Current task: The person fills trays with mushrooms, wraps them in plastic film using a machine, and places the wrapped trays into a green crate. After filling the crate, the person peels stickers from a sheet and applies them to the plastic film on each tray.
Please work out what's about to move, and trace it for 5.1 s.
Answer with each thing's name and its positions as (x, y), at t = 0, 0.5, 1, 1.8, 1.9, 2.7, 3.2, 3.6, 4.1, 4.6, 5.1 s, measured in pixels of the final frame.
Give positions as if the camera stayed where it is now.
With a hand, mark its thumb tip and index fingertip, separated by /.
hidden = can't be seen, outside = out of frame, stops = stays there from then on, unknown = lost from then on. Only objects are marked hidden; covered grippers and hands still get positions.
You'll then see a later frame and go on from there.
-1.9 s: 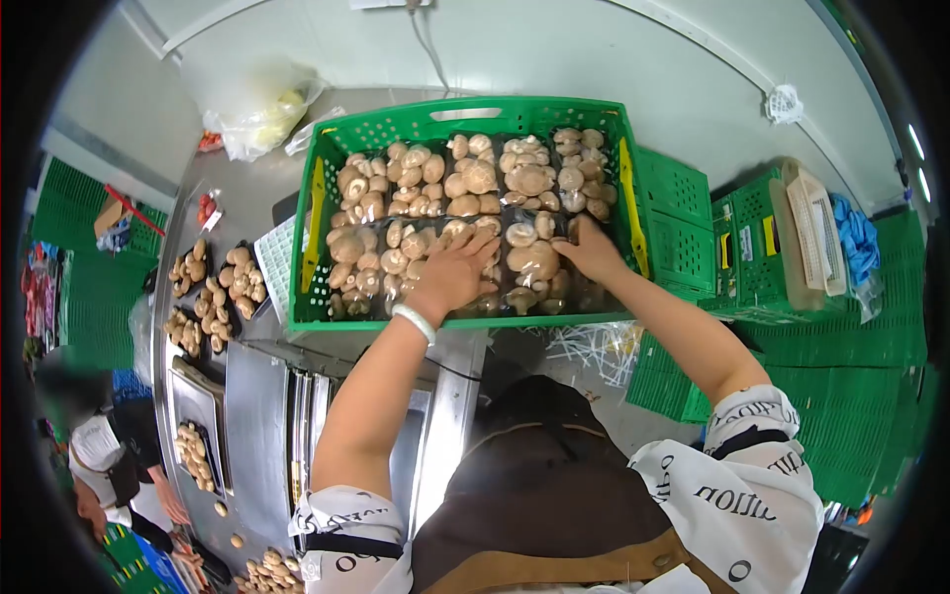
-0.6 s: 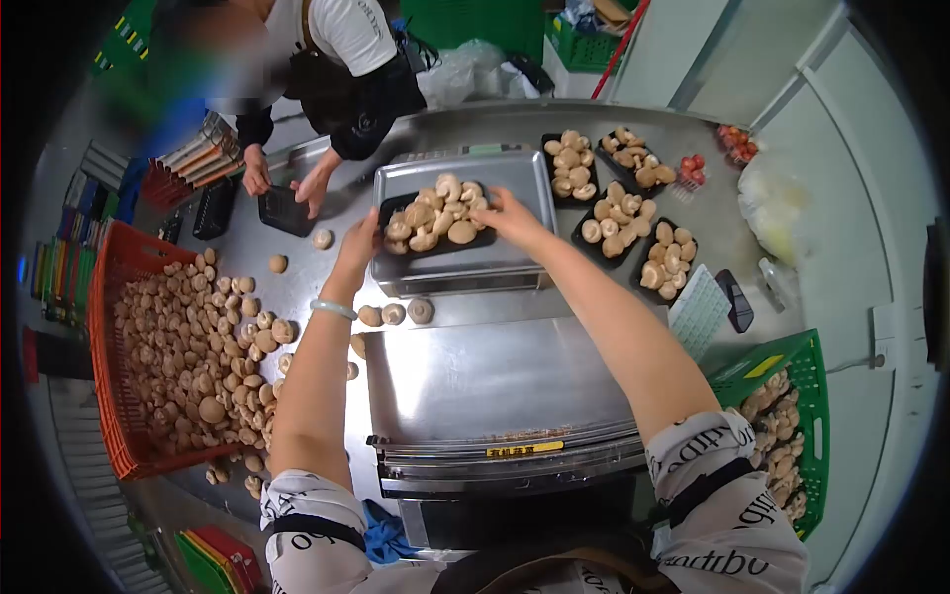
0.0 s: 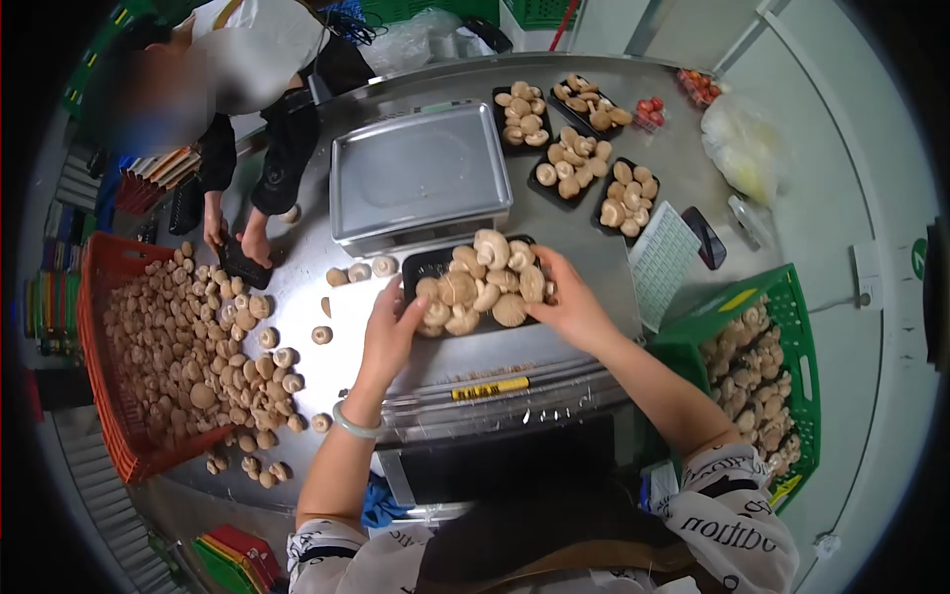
black tray of mushrooms: (475, 285) (502, 336) (492, 335) (497, 343) (497, 343) (500, 392) (522, 487) (526, 482) (552, 501) (594, 498) (638, 590)
clear plastic film: (505, 417) (505, 417) (505, 417) (505, 414) (511, 430) (496, 371) (511, 433) (519, 458) (540, 482) (581, 486) (614, 577)
left hand: (423, 297)/(404, 275) (479, 363)/(455, 307) (476, 359)/(450, 308) (397, 430)/(395, 439) (370, 443)/(372, 454) (443, 353)/(442, 353) (438, 443)/(438, 453) (475, 453)/(463, 459) (452, 470)/(445, 472) (575, 474)/(595, 454) (656, 575)/(662, 552)
right hand: (526, 304)/(536, 249) (560, 349)/(571, 310) (525, 349)/(525, 309) (614, 398)/(615, 404) (655, 403)/(649, 413) (534, 338)/(538, 334) (591, 406)/(581, 402) (568, 434)/(569, 435) (628, 477)/(631, 469) (608, 488)/(600, 479) (675, 572)/(683, 553)

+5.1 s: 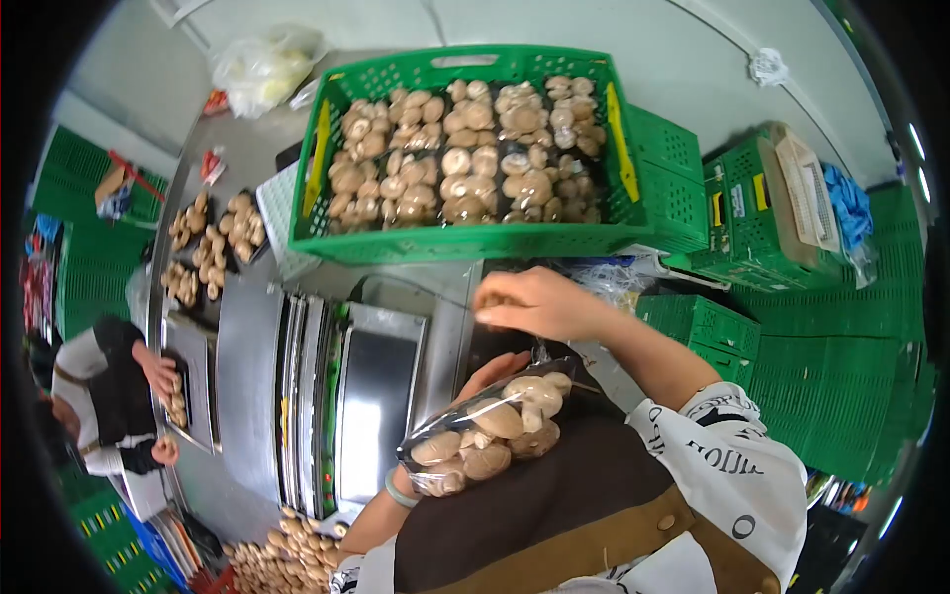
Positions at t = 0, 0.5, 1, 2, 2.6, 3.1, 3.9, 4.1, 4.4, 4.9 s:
black tray of mushrooms: (487, 428) (609, 140) (579, 170) (582, 178) stops
green and white sticker sheet: (279, 215) (279, 215) (279, 215) (291, 214) (254, 171) (331, 367) (335, 289) (319, 255) (343, 243) (355, 269)
clear plastic film: (487, 428) (609, 144) (580, 173) hidden hidden hidden hidden hidden hidden hidden
left hand: (484, 396)/(495, 357) (534, 187)/(546, 163) (535, 194)/(546, 172) (282, 242)/(275, 249) (240, 224)/(234, 220) (258, 358)/(264, 357) (282, 316)/(300, 333) (262, 309)/(285, 314) (232, 299)/(257, 311) (250, 299)/(270, 299)
right hand: (490, 375)/(477, 348) (622, 139)/(643, 118) (589, 172)/(608, 134) (439, 244)/(427, 226) (311, 207)/(273, 173) (328, 335)/(324, 309) (345, 148)/(350, 146) (362, 147)/(366, 142) (406, 160)/(407, 152) (367, 176)/(359, 160)

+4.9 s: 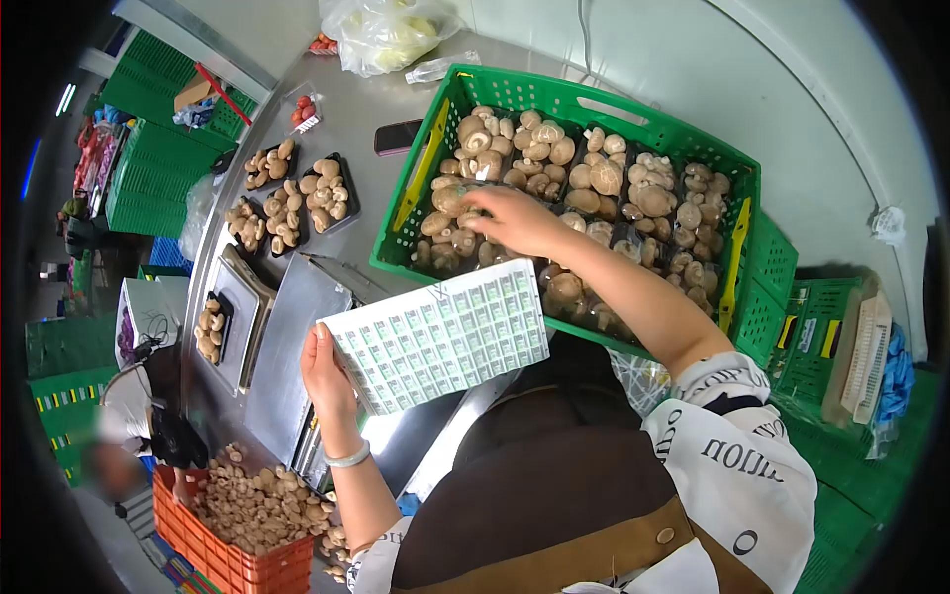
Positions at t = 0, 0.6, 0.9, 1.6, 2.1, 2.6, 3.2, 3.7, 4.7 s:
green and white sticker sheet: (438, 337) (453, 342) (439, 358) (475, 397) (499, 416) (500, 389) (518, 376) (530, 373) (584, 364)
left hand: (319, 327)/(340, 333) (341, 336)/(359, 336) (364, 356)/(342, 351) (445, 369)/(438, 370) (479, 372)/(470, 372) (476, 349)/(471, 351) (491, 338)/(485, 340) (505, 336)/(499, 336) (540, 334)/(532, 321)
right hand: (475, 226)/(471, 201) (520, 307)/(515, 275) (502, 322)/(503, 312) (522, 340)/(535, 336) (514, 362)/(521, 350) (580, 222)/(583, 218) (674, 227)/(674, 216) (713, 190)/(715, 182) (614, 326)/(635, 321)

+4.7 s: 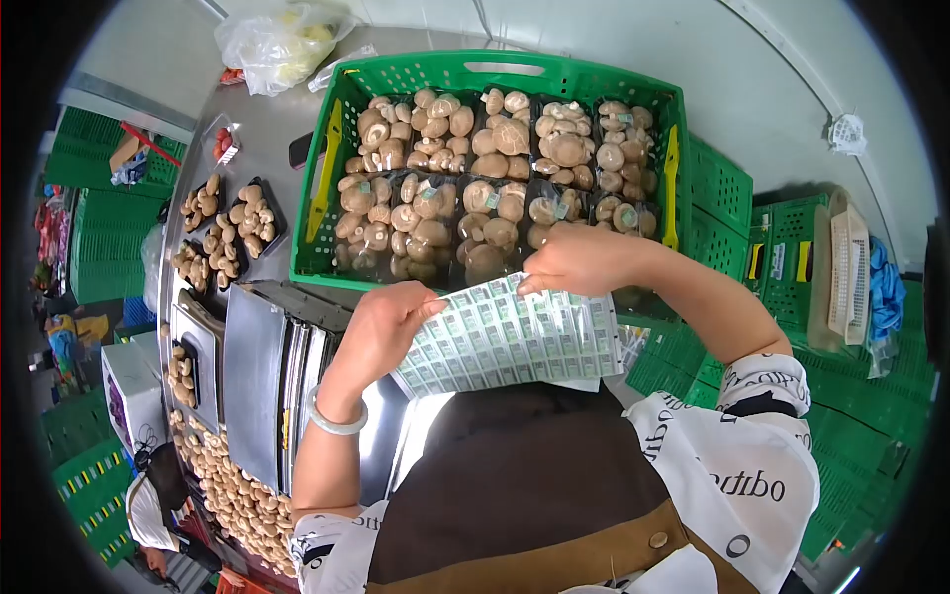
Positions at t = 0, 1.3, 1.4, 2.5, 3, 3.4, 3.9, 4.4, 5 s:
green and white sticker sheet: (505, 339) (492, 316) (492, 315) (462, 313) (365, 303) (291, 308) (253, 193) (308, 148) (308, 148)
left hand: (442, 316)/(432, 304) (389, 281)/(395, 279) (399, 281)/(406, 282) (335, 285)/(350, 278) (252, 339)/(261, 331) (219, 381)/(228, 360) (218, 269)/(221, 255) (250, 252)/(261, 251) (237, 240)/(247, 238)
right hand: (523, 292)/(552, 281) (537, 279)/(554, 268) (522, 266)/(536, 244) (562, 104)/(564, 100) (492, 92)/(491, 82) (415, 92)/(413, 86) (346, 112)/(348, 105) (219, 189)/(222, 181) (222, 186)/(239, 179)

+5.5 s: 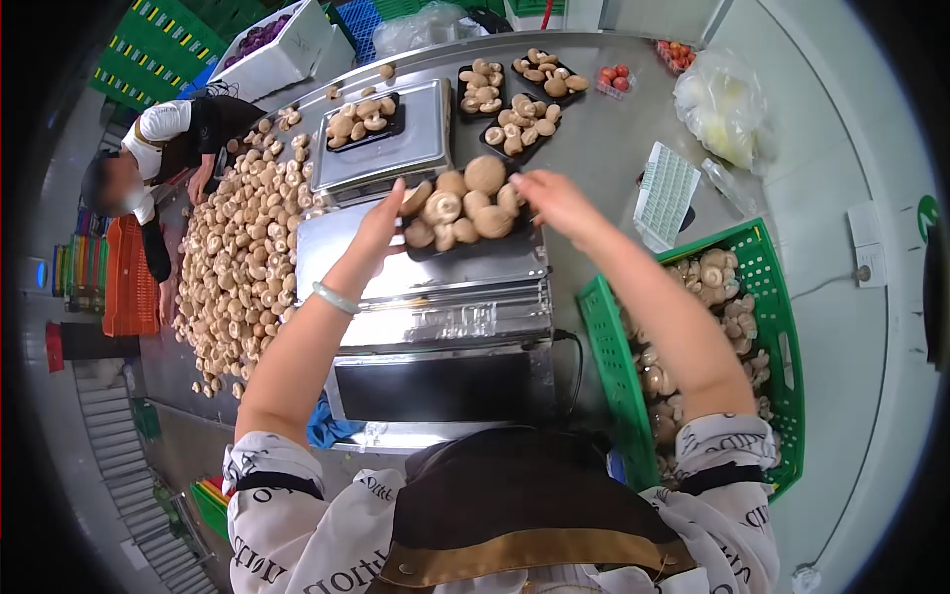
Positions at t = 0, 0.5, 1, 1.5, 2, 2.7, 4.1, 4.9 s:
black tray of mushrooms: (462, 209) (398, 257) (398, 256) (398, 256) (400, 297) (419, 397) (484, 547) (723, 277)
left hand: (401, 181)/(413, 199) (339, 246)/(355, 252) (342, 323)/(334, 329) (299, 206)/(307, 215) (354, 261)/(365, 270) (367, 366)/(370, 379) (490, 544)/(537, 509) (498, 350)/(502, 346)
right hand: (513, 178)/(517, 190) (445, 246)/(458, 240) (474, 315)/(491, 318) (456, 181)/(457, 187) (431, 256)/(443, 254) (454, 368)/(466, 372) (520, 494)/(524, 483) (747, 275)/(745, 286)

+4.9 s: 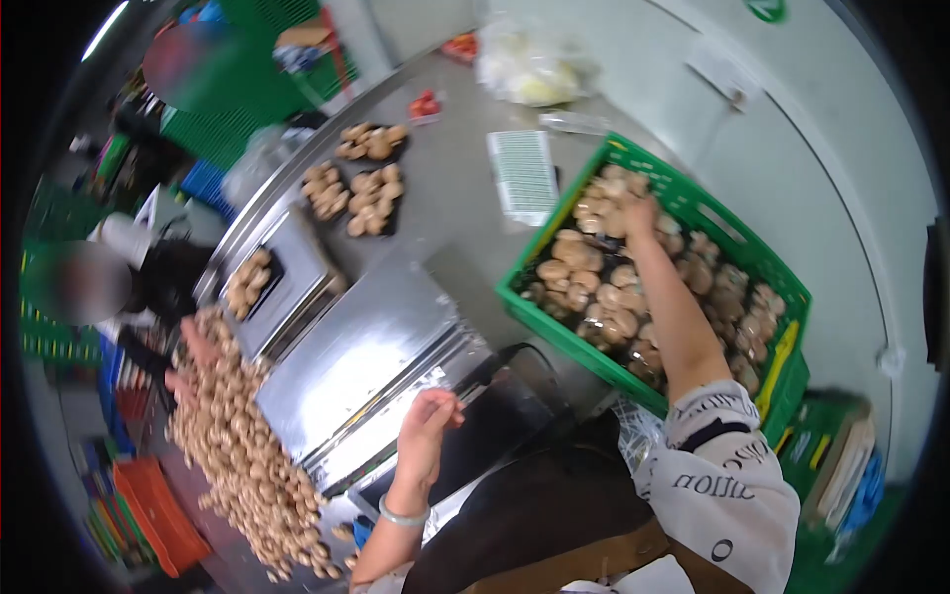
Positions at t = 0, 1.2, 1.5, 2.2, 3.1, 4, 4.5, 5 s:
black tray of mushrooms: (251, 282) (252, 288) (294, 342) (337, 384) (339, 386) (419, 479) (443, 474) (512, 453)
left hand: (449, 404)/(451, 399) (230, 300)/(224, 299) (272, 362)/(260, 355) (322, 470)/(318, 476) (290, 381)/(293, 386) (367, 478)/(378, 485) (379, 497)/(374, 500) (457, 445)/(457, 423)
right hand: (630, 186)/(638, 194) (253, 270)/(264, 246) (297, 327)/(305, 294) (434, 379)/(449, 369) (334, 336)/(344, 329) (421, 437)/(440, 435) (492, 433)/(494, 426) (555, 425)/(550, 423)

